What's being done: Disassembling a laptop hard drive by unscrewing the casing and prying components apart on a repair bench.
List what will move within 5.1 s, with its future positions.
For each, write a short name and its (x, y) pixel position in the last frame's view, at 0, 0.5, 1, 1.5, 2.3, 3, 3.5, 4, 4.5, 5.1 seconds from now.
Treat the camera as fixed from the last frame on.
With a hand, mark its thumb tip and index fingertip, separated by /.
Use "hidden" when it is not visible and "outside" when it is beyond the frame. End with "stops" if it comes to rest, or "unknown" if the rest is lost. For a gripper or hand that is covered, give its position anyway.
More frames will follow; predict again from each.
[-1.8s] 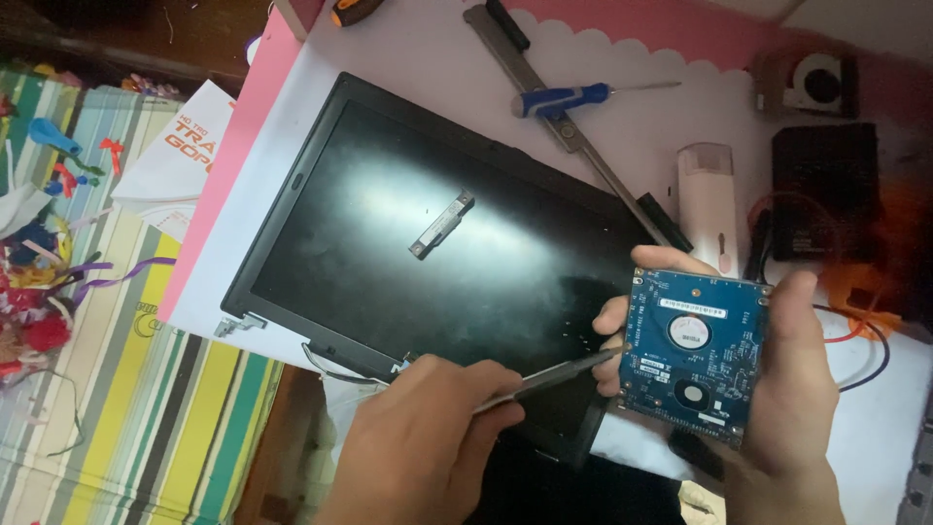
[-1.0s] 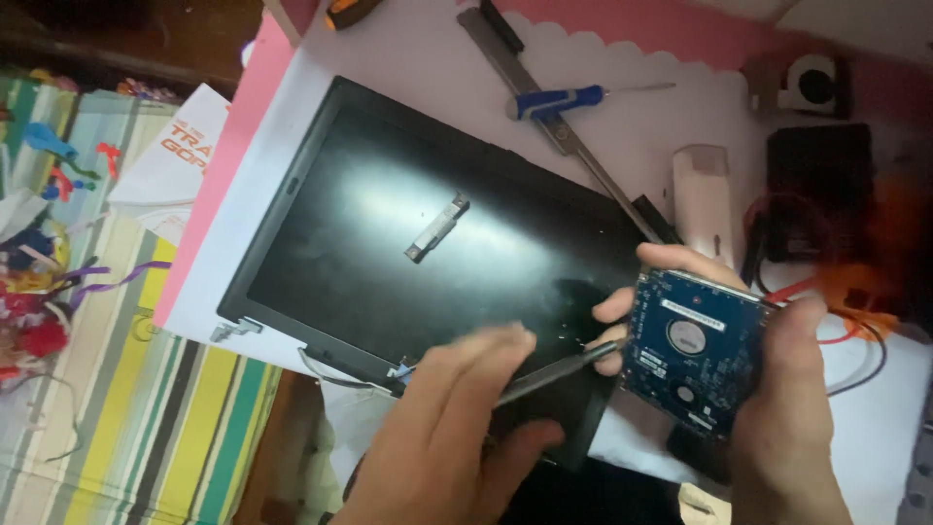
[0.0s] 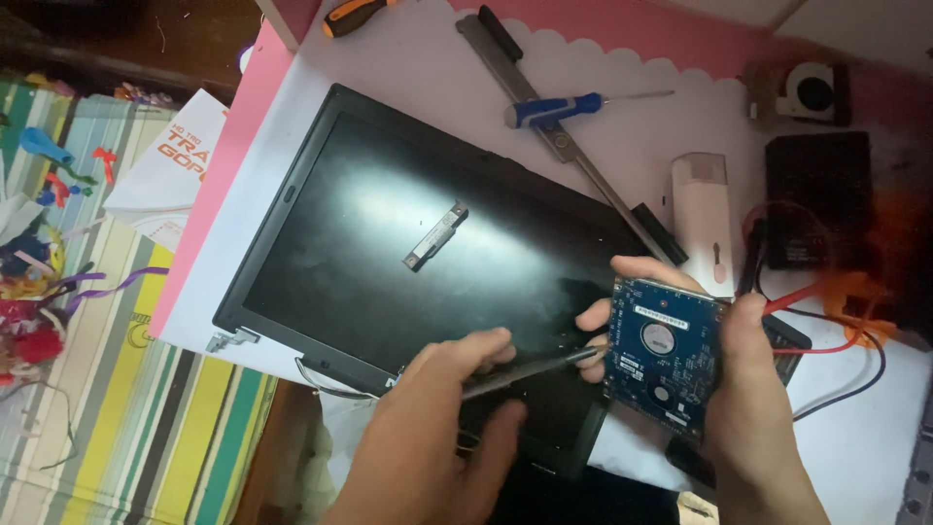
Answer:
black laptop hard drive: (663, 354) (667, 356) (661, 353) (682, 344) (602, 335) (720, 327) (734, 325) (732, 328) (719, 331) (715, 332)
blue circuit board: (663, 356) (667, 357) (659, 355) (677, 351) (698, 339) (720, 327) (734, 325) (732, 328) (719, 331) (714, 332)
silver precision screwdriver: (513, 375) (522, 382) (508, 371) (506, 382) (452, 365) (604, 430) (567, 424) (559, 411) (575, 417) (558, 415)
left hand: (514, 414)/(505, 335) (508, 404)/(500, 387) (471, 371)/(453, 404) (457, 377)/(459, 405) (402, 358)/(406, 400) (553, 468)/(556, 478) (527, 442)/(552, 427) (520, 426)/(538, 414) (571, 508)/(574, 433) (551, 441)/(531, 435)
right hand: (750, 296)/(615, 268) (754, 303)/(619, 271) (743, 300)/(616, 267) (610, 363)/(617, 264) (577, 355)/(571, 261) (833, 239)/(657, 227) (844, 242)/(662, 226) (835, 245)/(659, 228) (828, 249)/(654, 236) (828, 259)/(650, 237)

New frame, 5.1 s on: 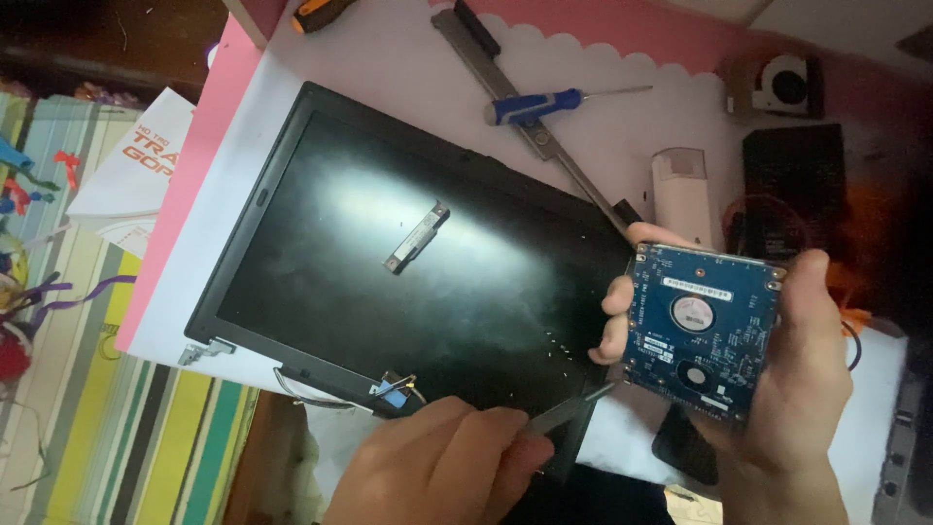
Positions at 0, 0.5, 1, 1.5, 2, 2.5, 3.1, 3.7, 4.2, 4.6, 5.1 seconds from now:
black laptop hard drive: (701, 334) (704, 330) (690, 335) (674, 340) (680, 340) (688, 329) (691, 327) (684, 326) stops
blue circuit board: (700, 334) (704, 330) (690, 336) (673, 342) (679, 342) (687, 331) (689, 327) (684, 326) stops
silver precision screwdriver: (545, 421) (541, 412) (521, 409) (530, 404) (519, 411) (496, 394) (615, 440) (612, 442) stops
left hand: (538, 449)/(518, 443) (536, 438)/(510, 430) (534, 446)/(505, 352) (516, 414)/(484, 422) (521, 440)/(510, 372) (493, 405)/(470, 396) (563, 480)/(589, 449) (572, 462)/(601, 441) (579, 507)/(598, 494) (570, 494)/(585, 495) (572, 508)/(586, 490)
right hand: (813, 259)/(633, 237) (823, 263)/(650, 237) (793, 272)/(635, 240) (771, 277)/(623, 247) (777, 276)/(627, 243) (792, 270)/(638, 235) (803, 252)/(631, 226) (797, 255)/(632, 226) (790, 255)/(638, 223) (792, 254)/(637, 221) (798, 252)/(640, 221)

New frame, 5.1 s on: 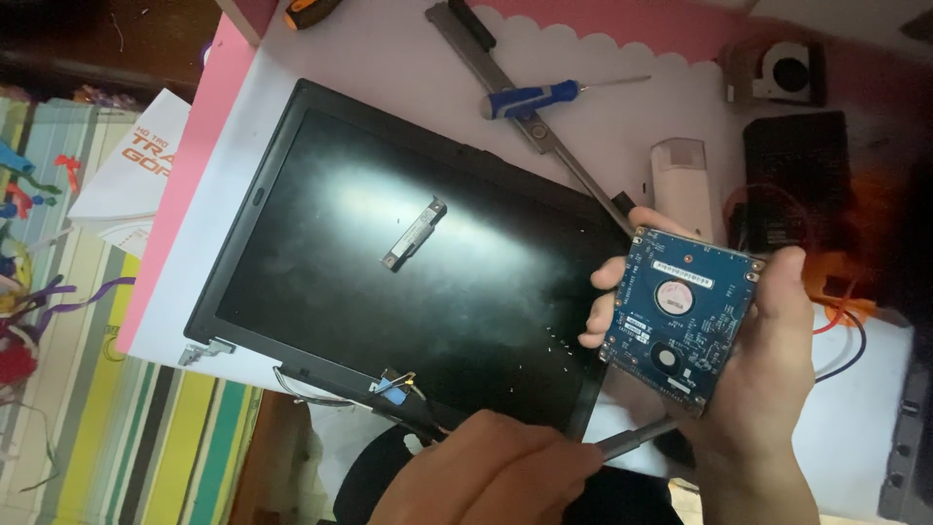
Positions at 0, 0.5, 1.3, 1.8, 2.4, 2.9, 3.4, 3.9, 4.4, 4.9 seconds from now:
black laptop hard drive: (678, 319) (678, 324) (688, 317) (702, 308) (661, 320) (656, 322) (649, 321) (645, 315) (697, 316) (691, 327)
blue circuit board: (676, 319) (677, 324) (685, 319) (699, 309) (658, 322) (653, 324) (646, 323) (643, 317) (694, 318) (691, 327)
silver precision screwdriver: (611, 448) (621, 452) (598, 442) (589, 443) (532, 438) (538, 444) (534, 424) (534, 422) (440, 372) (411, 289)
left hand: (570, 507)/(584, 489) outside/(623, 478) (579, 472)/(583, 443) (565, 468)/(597, 477) (564, 477)/(540, 386) (554, 471)/(536, 431) (555, 460)/(523, 354) (540, 430)/(521, 419) (433, 377)/(428, 377) (399, 312)/(384, 299)
right hand: (793, 247)/(635, 218) (790, 259)/(635, 221) (798, 266)/(652, 217) (817, 259)/(672, 208) (748, 270)/(625, 221) (737, 272)/(619, 223) (726, 268)/(611, 225) (721, 260)/(612, 222) (782, 261)/(632, 231) (789, 237)/(612, 239)

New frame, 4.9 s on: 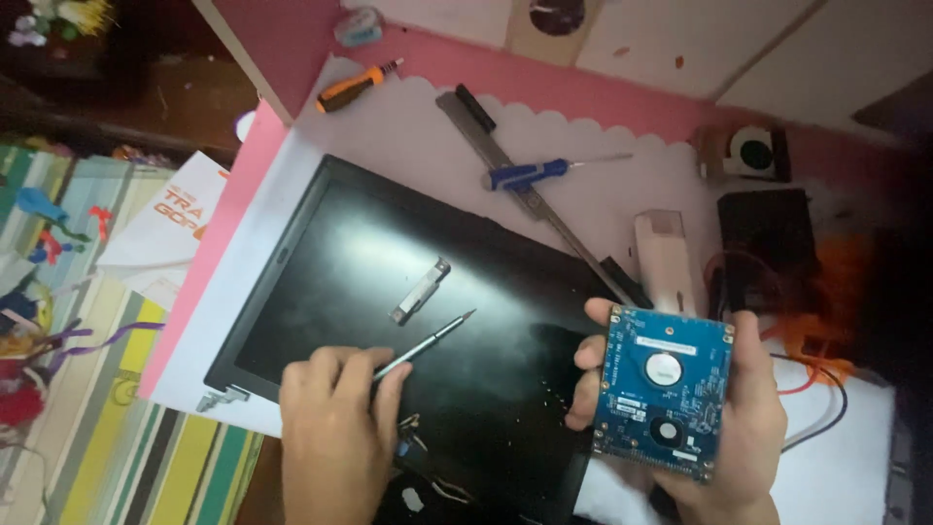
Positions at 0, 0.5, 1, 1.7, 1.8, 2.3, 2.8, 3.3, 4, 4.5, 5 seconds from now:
black laptop hard drive: (663, 391) (632, 375) (641, 386) (621, 383) (620, 383) (659, 382) (653, 392) (629, 394) (616, 397) (627, 399) (623, 382)
blue circuit board: (663, 391) (629, 375) (637, 387) (617, 384) (615, 384) (614, 376) (468, 393) (394, 359) (335, 348) (294, 332) (327, 333)
silver precision screwdriver: (417, 350) (430, 371) stops
left hand: (405, 369)/(392, 357) (573, 443)/(551, 393) (622, 442)/(587, 360) (625, 449)/(568, 372) (627, 449)/(565, 372) (624, 443)/(572, 367) (449, 415)/(480, 377) (337, 361)/(411, 352) (274, 345)/(315, 375) (291, 339)/(289, 336) (301, 349)/(274, 315)
right hand: (740, 314)/(594, 309) (726, 332)/(596, 292) (743, 375)/(603, 308) (735, 395)/(598, 299) (733, 395)/(595, 300) (762, 360)/(611, 294) (753, 323)/(597, 304) (723, 327)/(576, 308) (704, 328)/(565, 311) (686, 334)/(570, 313) (699, 331)/(577, 320)

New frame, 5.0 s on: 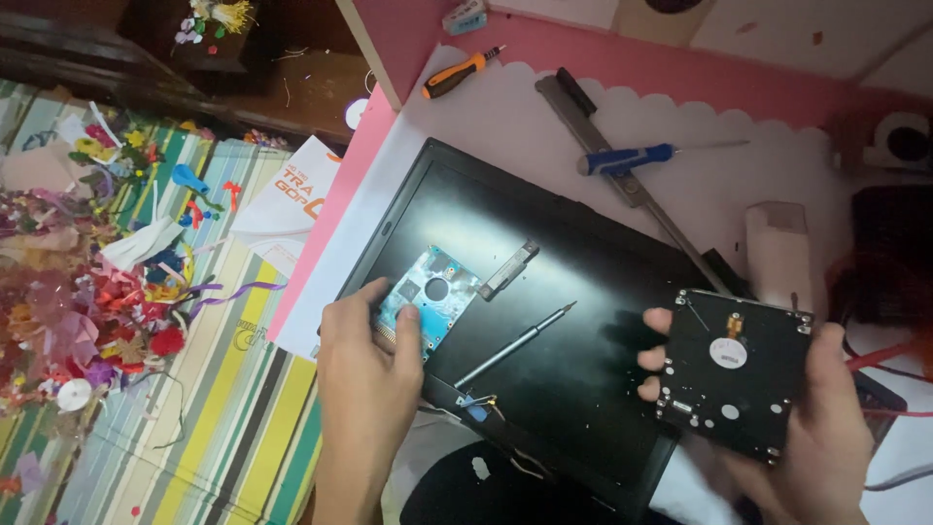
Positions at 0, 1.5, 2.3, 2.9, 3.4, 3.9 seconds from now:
black laptop hard drive: (732, 375) (689, 401) (703, 445) (695, 502) outside outside
left hand: (408, 312)/(384, 281) (712, 444)/(674, 340) (704, 502)/(733, 388) outside/(721, 461) outside outside/(715, 498)
right hand: (833, 328)/(682, 309) (755, 417)/(724, 356) (729, 453)/(773, 412) outside/(739, 487) outside outside/(765, 498)

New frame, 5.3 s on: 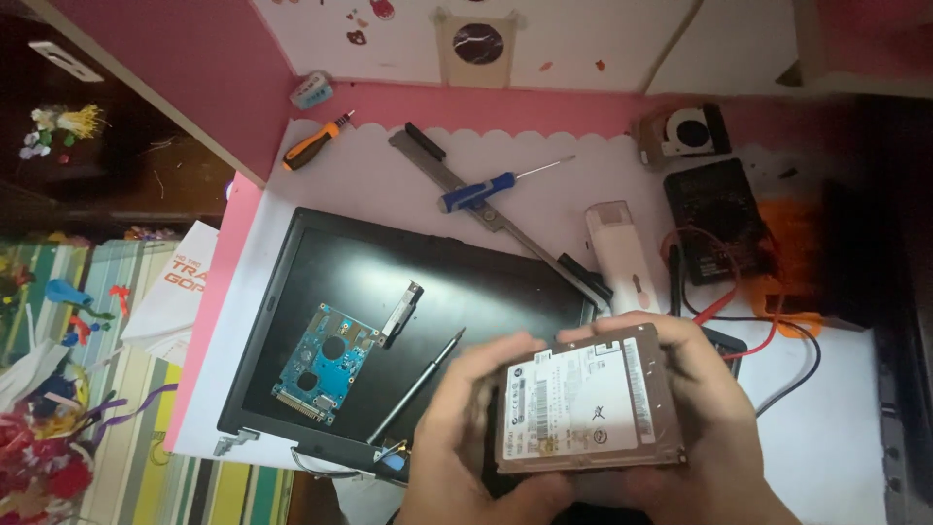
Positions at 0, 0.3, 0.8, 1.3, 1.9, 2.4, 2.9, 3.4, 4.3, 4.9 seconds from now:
black laptop hard drive: (588, 401) (587, 407) (585, 399) (576, 408) (569, 433) (569, 446) (565, 454) (555, 371) (619, 336) (629, 369)
left hand: (575, 474)/(536, 340) (570, 519)/(553, 410) (515, 450)/(563, 398) (509, 466)/(554, 420) (523, 481)/(539, 454) (506, 498)/(535, 472) (515, 491)/(521, 481) (484, 415)/(505, 382) (525, 380)/(553, 349) (554, 409)/(579, 412)
right hand: (580, 471)/(604, 330) (593, 460)/(599, 329) (580, 462)/(552, 327) (560, 472)/(536, 338) (560, 477)/(536, 362) (567, 474)/(535, 375) (538, 502)/(530, 386) (604, 479)/(634, 228) (616, 270)/(576, 263) (695, 372)/(550, 297)

